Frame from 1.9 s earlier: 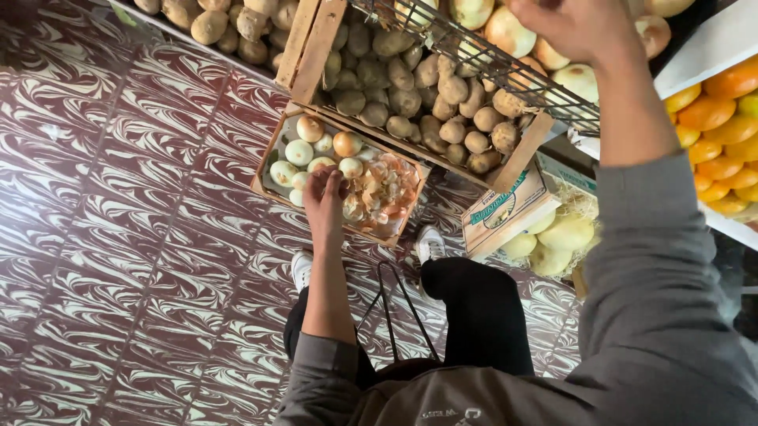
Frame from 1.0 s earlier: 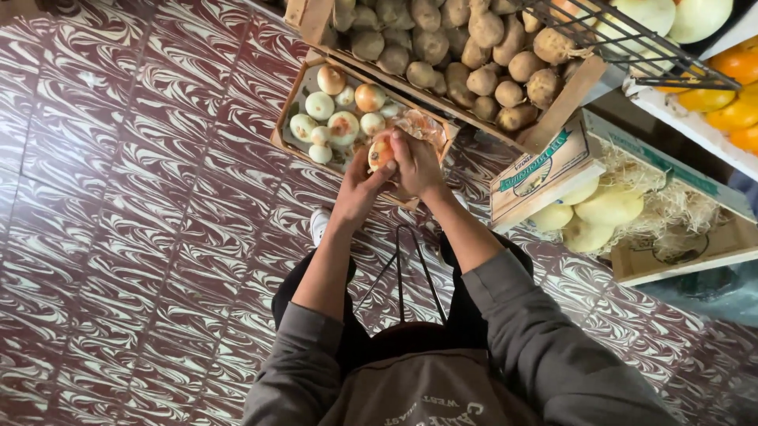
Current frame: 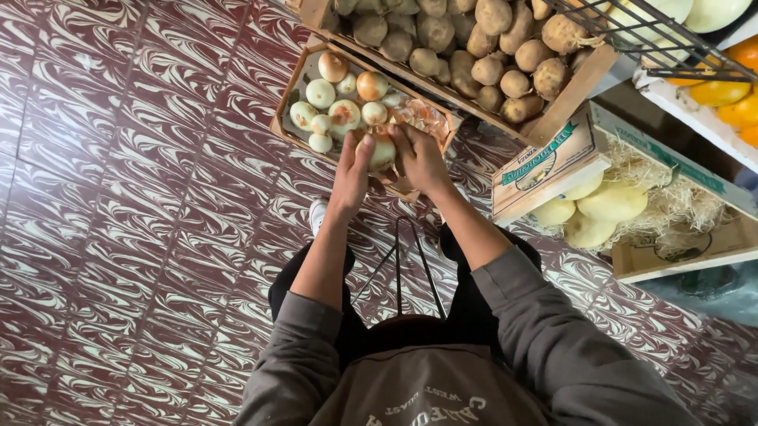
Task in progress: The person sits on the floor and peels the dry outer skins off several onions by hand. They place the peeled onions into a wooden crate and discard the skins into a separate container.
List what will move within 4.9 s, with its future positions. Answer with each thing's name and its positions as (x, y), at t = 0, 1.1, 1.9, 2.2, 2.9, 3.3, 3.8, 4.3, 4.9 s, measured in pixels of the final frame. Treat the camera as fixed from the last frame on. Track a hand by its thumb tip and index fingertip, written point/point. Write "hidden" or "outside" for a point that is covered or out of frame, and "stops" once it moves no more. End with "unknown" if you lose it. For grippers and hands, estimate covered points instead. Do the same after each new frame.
small onion: (380, 151) (379, 161) (376, 159) (371, 151) (365, 144) (376, 145) (376, 152) (377, 151) (368, 149)
left hand: (375, 128)/(357, 123) (359, 135)/(372, 142) (360, 132)/(371, 142) (352, 130)/(359, 137) (346, 129)/(357, 128) (356, 130)/(366, 126) (360, 133)/(370, 136) (363, 131)/(371, 149) (350, 130)/(367, 137)
right hand: (390, 127)/(382, 141) (387, 131)/(377, 137) (377, 129)/(373, 151) (370, 145)/(368, 125) (395, 138)/(394, 137) (367, 152)/(375, 127) (376, 136)/(383, 144) (381, 138)/(375, 131) (371, 143)/(374, 130)

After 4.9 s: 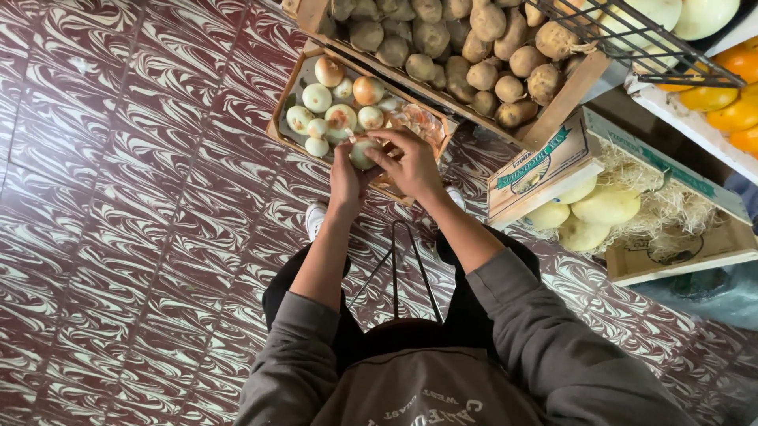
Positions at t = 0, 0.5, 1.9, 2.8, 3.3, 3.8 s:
small onion: (365, 154) (368, 160) (370, 158) (375, 143) (376, 162) (370, 152)
left hand: (347, 136)/(364, 142) (354, 140)/(363, 140) (347, 124)/(363, 133) (354, 134)/(377, 124) (364, 143)/(381, 142) (356, 141)/(357, 137)
right hand: (368, 148)/(371, 135) (392, 149)/(389, 139) (374, 137)/(369, 141) (360, 156)/(372, 115) (378, 138)/(365, 140) (364, 153)/(367, 135)

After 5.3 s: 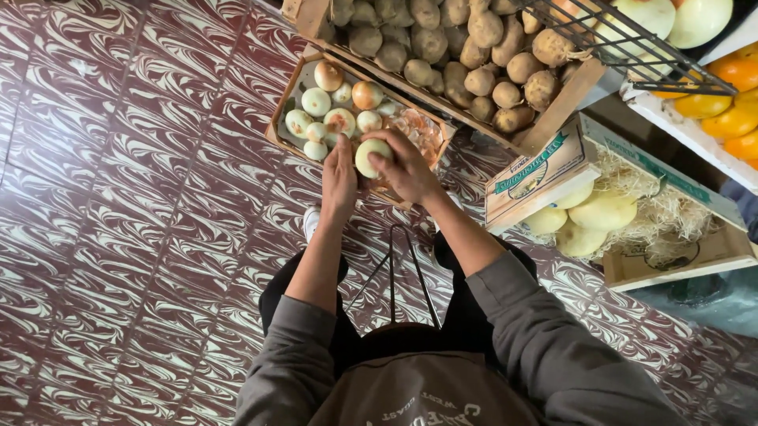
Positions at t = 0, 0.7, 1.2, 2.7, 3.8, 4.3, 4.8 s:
small onion: (373, 157) (372, 144) (376, 151) (387, 167) (337, 104) stops
large golden onion: hidden hidden hidden hidden outside (532, 114) (381, 177)
left hand: (347, 133)/(373, 155) (357, 144)/(366, 124) (358, 142)/(367, 130) (395, 187)/(386, 156) (382, 169)/(362, 163) (404, 148)/(407, 143) (353, 157)/(378, 186)
right hand: (371, 158)/(367, 139) (368, 154)/(371, 116) (405, 118)/(393, 131) (381, 142)/(370, 151) outside (553, 114)/(563, 55) (380, 203)/(385, 152)

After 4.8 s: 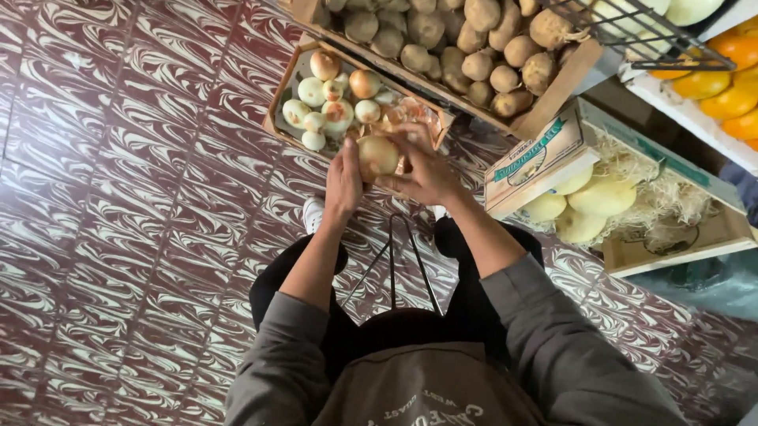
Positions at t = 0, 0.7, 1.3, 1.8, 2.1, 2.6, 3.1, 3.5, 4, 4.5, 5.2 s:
large golden onion: (378, 156) (370, 154) (372, 148) (358, 144) (374, 150) (367, 131) (378, 139) (365, 143) (359, 142) (360, 144) (365, 147)
left hand: (348, 136)/(375, 167) (350, 139)/(356, 131) (382, 139)/(373, 122) (335, 128)/(346, 115) (360, 132)/(367, 121) (356, 132)/(348, 115) (372, 141)/(367, 121) (353, 144)/(353, 121) (362, 142)/(354, 119) (365, 150)/(357, 120) (375, 155)/(372, 128)
right hand: (376, 183)/(381, 131) (371, 135)/(363, 131) (378, 136)/(376, 143) (383, 126)/(377, 120) (380, 128)/(374, 124) (388, 115)/(380, 118) (376, 136)/(391, 124) (392, 119)/(383, 118) (374, 133)/(372, 128) (385, 123)/(372, 120) (374, 135)/(373, 125)

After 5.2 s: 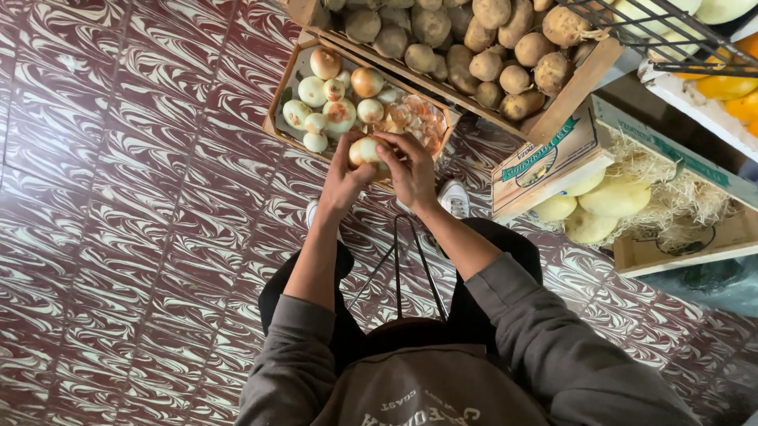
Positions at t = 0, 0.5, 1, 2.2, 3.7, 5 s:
large golden onion: (370, 156) (361, 152) (365, 149) (358, 140) (361, 151) (371, 164)
left hand: (381, 166)/(376, 136) (381, 164)/(367, 131) (369, 157)/(360, 119) (346, 133)/(344, 121) (369, 142)/(359, 122) (355, 136)/(366, 132)
right hand: (379, 144)/(377, 133) (367, 147)/(365, 128) (394, 121)/(384, 118) (370, 144)/(378, 124) (399, 147)/(386, 140) (366, 152)/(367, 153)

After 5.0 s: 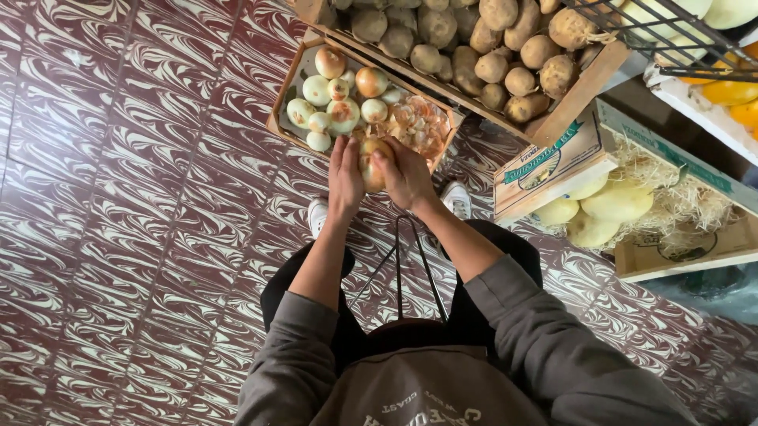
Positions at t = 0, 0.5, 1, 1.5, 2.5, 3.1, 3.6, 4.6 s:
large golden onion: (374, 163) (394, 149) (373, 149) (391, 159) (378, 154) (394, 167) (374, 168) (387, 155)
left hand: (359, 135)/(370, 132) (369, 142)/(376, 119) (336, 126)/(366, 145) (410, 172)/(396, 124) (382, 147)/(381, 138) (397, 163)/(402, 146) (366, 139)/(379, 146) (356, 146)/(377, 178)
right hand: (369, 152)/(371, 152) (404, 123)/(386, 152) (357, 174)/(369, 118) (407, 129)/(392, 137) (401, 127)/(389, 144) (392, 133)/(391, 143) (356, 192)/(353, 145) (372, 163)/(380, 132)

